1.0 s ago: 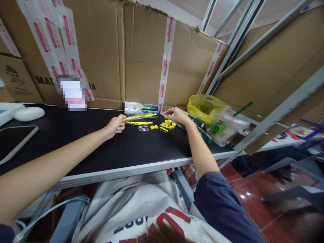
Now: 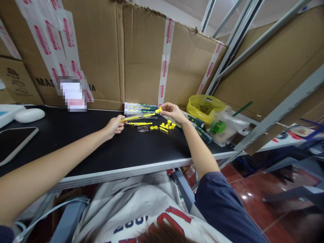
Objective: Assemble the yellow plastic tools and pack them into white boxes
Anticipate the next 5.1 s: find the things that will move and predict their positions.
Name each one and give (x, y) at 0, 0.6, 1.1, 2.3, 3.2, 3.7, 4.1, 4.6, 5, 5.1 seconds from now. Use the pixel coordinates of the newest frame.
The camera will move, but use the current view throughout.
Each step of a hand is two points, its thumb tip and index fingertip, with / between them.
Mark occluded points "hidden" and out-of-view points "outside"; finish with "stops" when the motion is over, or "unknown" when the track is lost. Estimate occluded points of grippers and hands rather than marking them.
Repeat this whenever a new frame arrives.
yellow plastic collar nut: (158, 111) (156, 113) (154, 115) (153, 116) (150, 116) (151, 113) stops
left hand: (124, 117)/(125, 121) (126, 118)/(126, 121) (126, 118)/(126, 121) (126, 117)/(126, 121) (126, 117)/(126, 121) (126, 116)/(126, 121) (131, 117)/(131, 123) (135, 117)/(134, 123) (134, 116)/(132, 122) (134, 115)/(131, 122)
right hand: (160, 113)/(160, 109) (157, 117)/(157, 111) (155, 118)/(156, 113) (153, 111)/(158, 118) (151, 117)/(154, 116) (152, 114)/(154, 113) (155, 110)/(157, 113) stops

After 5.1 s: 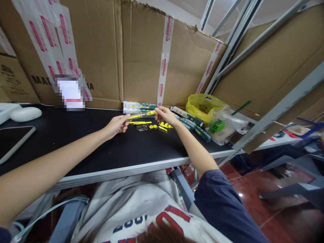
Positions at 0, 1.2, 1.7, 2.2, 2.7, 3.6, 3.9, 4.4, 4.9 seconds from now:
yellow plastic end cap: hidden (163, 123) (163, 121) (159, 114) (155, 113) stops
left hand: (133, 114)/(130, 121) (125, 110)/(125, 118) stops
right hand: (153, 108)/(157, 114) (158, 113)/(159, 117) (164, 121)/(163, 121) (158, 116)/(160, 115) (154, 114)/(157, 112) (153, 111)/(155, 112) (153, 115)/(155, 112) (152, 110)/(158, 115) (153, 113)/(156, 111)

